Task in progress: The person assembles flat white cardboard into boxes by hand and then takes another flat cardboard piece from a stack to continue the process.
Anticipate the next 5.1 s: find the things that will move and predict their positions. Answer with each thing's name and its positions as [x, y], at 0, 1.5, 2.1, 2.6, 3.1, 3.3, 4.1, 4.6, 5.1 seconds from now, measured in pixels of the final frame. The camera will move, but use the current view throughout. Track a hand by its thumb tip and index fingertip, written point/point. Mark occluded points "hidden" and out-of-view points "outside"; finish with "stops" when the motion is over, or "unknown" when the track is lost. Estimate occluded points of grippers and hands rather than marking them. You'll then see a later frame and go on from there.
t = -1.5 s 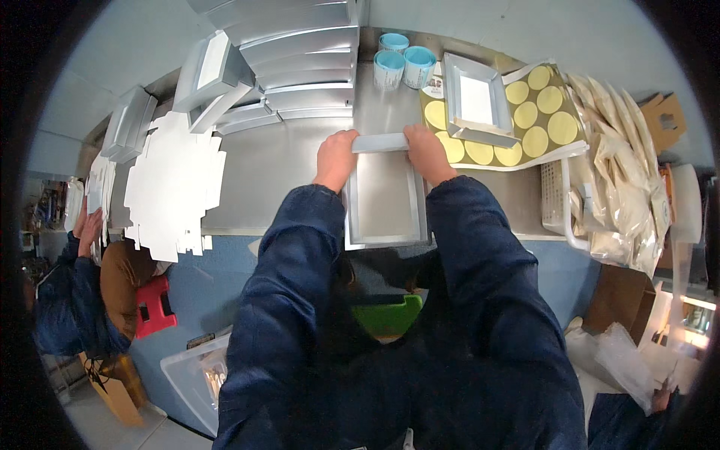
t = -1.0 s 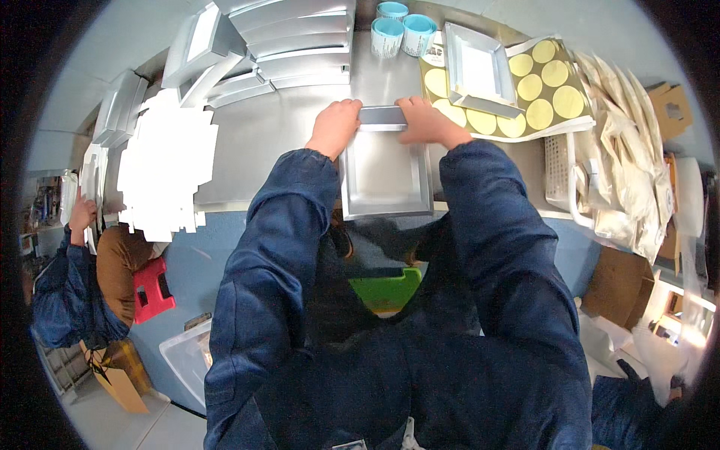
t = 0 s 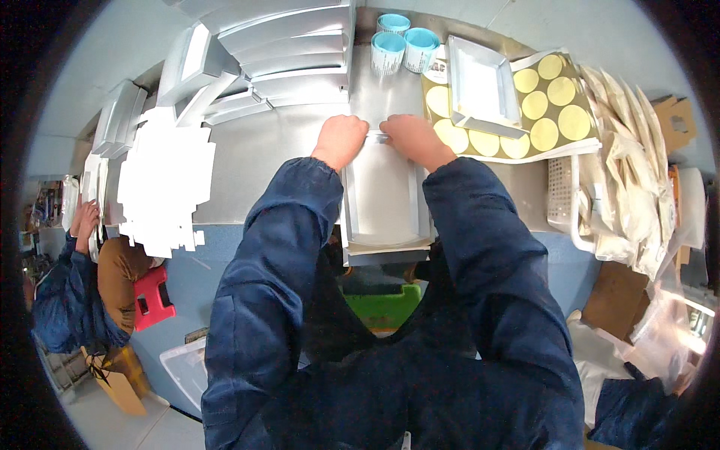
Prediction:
silver cardboard box tray: [384, 191] [396, 187] [383, 192] [381, 191] [385, 197] [388, 193] [382, 198] [385, 189] [389, 207]
left hand: [356, 135]/[354, 135] [398, 125]/[397, 124] [402, 135]/[400, 132] [397, 136]/[398, 132] [396, 133]/[397, 130] [397, 133]/[398, 130] [394, 135]/[397, 126] [341, 148]/[342, 138] [355, 137]/[353, 132]
right hand: [392, 135]/[389, 133] [418, 125]/[424, 123] [414, 149]/[416, 149] [410, 145]/[413, 147] [410, 145]/[414, 146] [408, 143]/[413, 146] [407, 130]/[407, 129] [403, 133]/[402, 130] [382, 143]/[382, 139]

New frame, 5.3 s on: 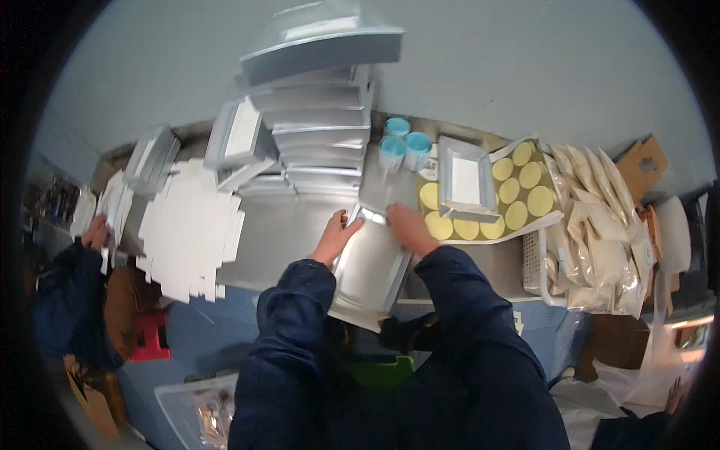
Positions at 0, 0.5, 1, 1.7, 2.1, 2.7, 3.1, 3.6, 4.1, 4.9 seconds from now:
silver cardboard box tray: [370, 267] [378, 325] [385, 380] [385, 381] [387, 383] [385, 372] [383, 362] [385, 313] [384, 298] [384, 286]
left hand: [360, 216]/[351, 205] [373, 284]/[358, 240] [389, 345]/[370, 295] [376, 350]/[378, 317] [376, 348]/[378, 316] [380, 338]/[372, 303] [366, 324]/[365, 312] [345, 274]/[337, 252] [348, 253]/[350, 247] [353, 233]/[352, 232]
right hand: [394, 217]/[394, 214] [392, 264]/[381, 247] [395, 337]/[386, 309] [387, 338]/[386, 313] [384, 344]/[382, 316] [388, 331]/[381, 312] [380, 308]/[373, 295] [411, 263]/[407, 245] [399, 244]/[398, 244] [398, 234]/[396, 227]

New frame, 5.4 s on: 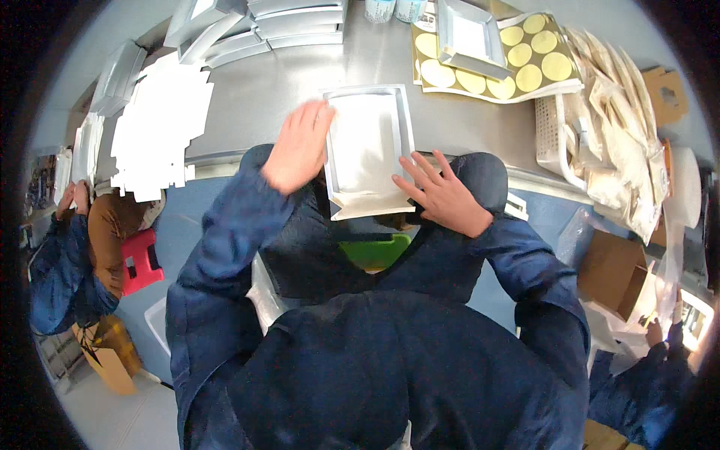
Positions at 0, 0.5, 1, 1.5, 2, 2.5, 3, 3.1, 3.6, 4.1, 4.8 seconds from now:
silver cardboard box tray: [369, 150] [376, 118] [374, 117] [376, 117] [376, 111] [376, 104] stops
left hand: [324, 136]/[335, 112] [338, 174]/[346, 156] [346, 169]/[347, 158] [344, 153]/[346, 139] [349, 167]/[362, 150] [349, 163]/[365, 142] [350, 163]/[369, 141] [349, 162]/[369, 141] [345, 152]/[349, 149] [352, 150]/[352, 142] [348, 155]/[349, 138]
right hand: [424, 196]/[400, 172] [405, 173]/[408, 153] [398, 171]/[399, 148] [399, 152]/[402, 138] [402, 146]/[402, 132] [404, 160]/[398, 143] [418, 160]/[412, 145] [417, 155]/[410, 144] [400, 158]/[402, 151] [390, 156]/[392, 143] [369, 147]/[369, 146]

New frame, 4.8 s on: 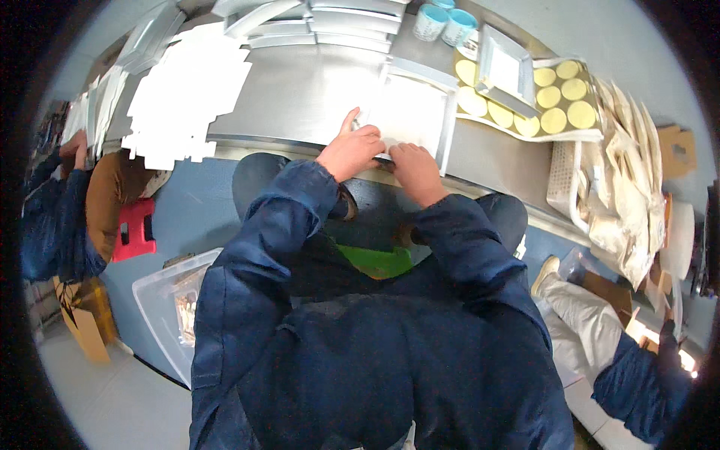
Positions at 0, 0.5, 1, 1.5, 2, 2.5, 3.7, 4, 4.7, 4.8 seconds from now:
silver cardboard box tray: [409, 117] [411, 112] [416, 114] [417, 120] [412, 124] [411, 126] [409, 133] [409, 134] [399, 134] [395, 129]
left hand: [373, 164]/[378, 149] [369, 160]/[364, 130] [366, 162]/[373, 155] [379, 166]/[382, 163] [386, 174]/[382, 165] [391, 83]/[395, 74] [390, 86]/[393, 72] [390, 91]/[397, 76] [380, 84]/[382, 75] [378, 88]/[376, 72]
right hand: [395, 161]/[395, 159] [385, 163]/[389, 156] [390, 170]/[397, 166] [411, 180]/[419, 176] [431, 181]/[434, 179] [433, 177]/[436, 167] [443, 89]/[440, 88] [440, 99]/[438, 90] [432, 91]/[430, 91] [430, 90]/[428, 90]

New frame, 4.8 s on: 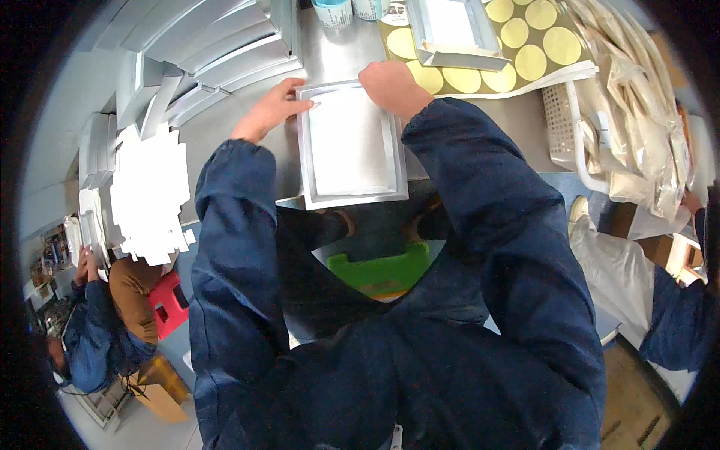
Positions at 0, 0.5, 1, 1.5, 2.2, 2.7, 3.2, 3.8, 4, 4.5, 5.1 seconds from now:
silver cardboard box tray: [351, 143] [349, 141] [338, 150] [331, 151] [320, 157] [345, 161] [359, 187] [380, 248] [378, 260] [386, 235] [371, 171]
left hand: [313, 108]/[306, 88] [319, 118]/[297, 98] [306, 114]/[300, 97] [306, 103]/[295, 96] [304, 104]/[297, 97] [311, 111]/[311, 93] [323, 129]/[325, 118] [347, 189]/[350, 174] [347, 199]/[346, 172] [325, 181]/[328, 166] [316, 137]/[303, 124]
right hand: [372, 82]/[371, 83] [327, 91]/[329, 88] [325, 88]/[325, 88] [321, 90]/[322, 90] [322, 93]/[324, 94] [337, 90]/[337, 93] [352, 103]/[352, 106] [370, 160]/[372, 157] [368, 182]/[366, 172] [379, 168]/[379, 146] [382, 118]/[380, 116]

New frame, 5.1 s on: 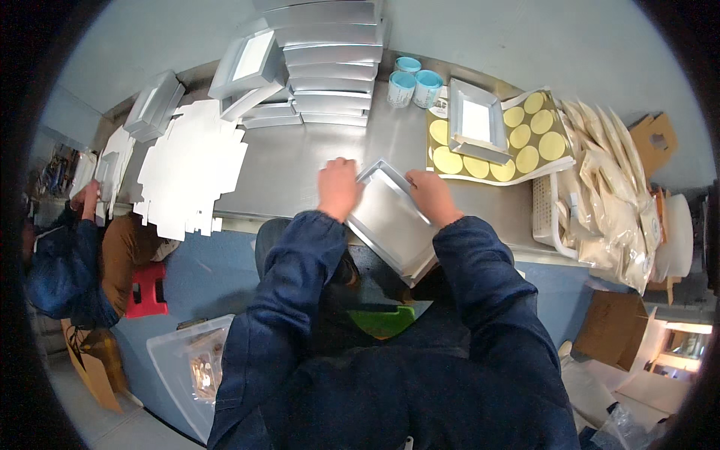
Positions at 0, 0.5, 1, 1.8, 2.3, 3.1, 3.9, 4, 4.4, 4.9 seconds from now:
silver cardboard box tray: [394, 220] [399, 211] [400, 205] [403, 203] [401, 202] [400, 201] [405, 196] [402, 197] [403, 194] [408, 197]
left hand: [359, 183]/[352, 169] [367, 169]/[367, 169] [370, 166]/[370, 168] [373, 167]/[372, 169] [374, 165]/[370, 167] [367, 165]/[367, 167] [366, 164]/[367, 166] [364, 164]/[365, 165] [363, 161]/[364, 164] [367, 165]/[365, 166]
right hand: [413, 181]/[412, 180] [383, 181]/[384, 181] [384, 177]/[386, 179] [387, 177]/[388, 177] [386, 178]/[388, 176] [381, 174]/[383, 174] [382, 174]/[385, 171] [382, 173]/[385, 171] [377, 169]/[378, 167] [382, 173]/[383, 171]

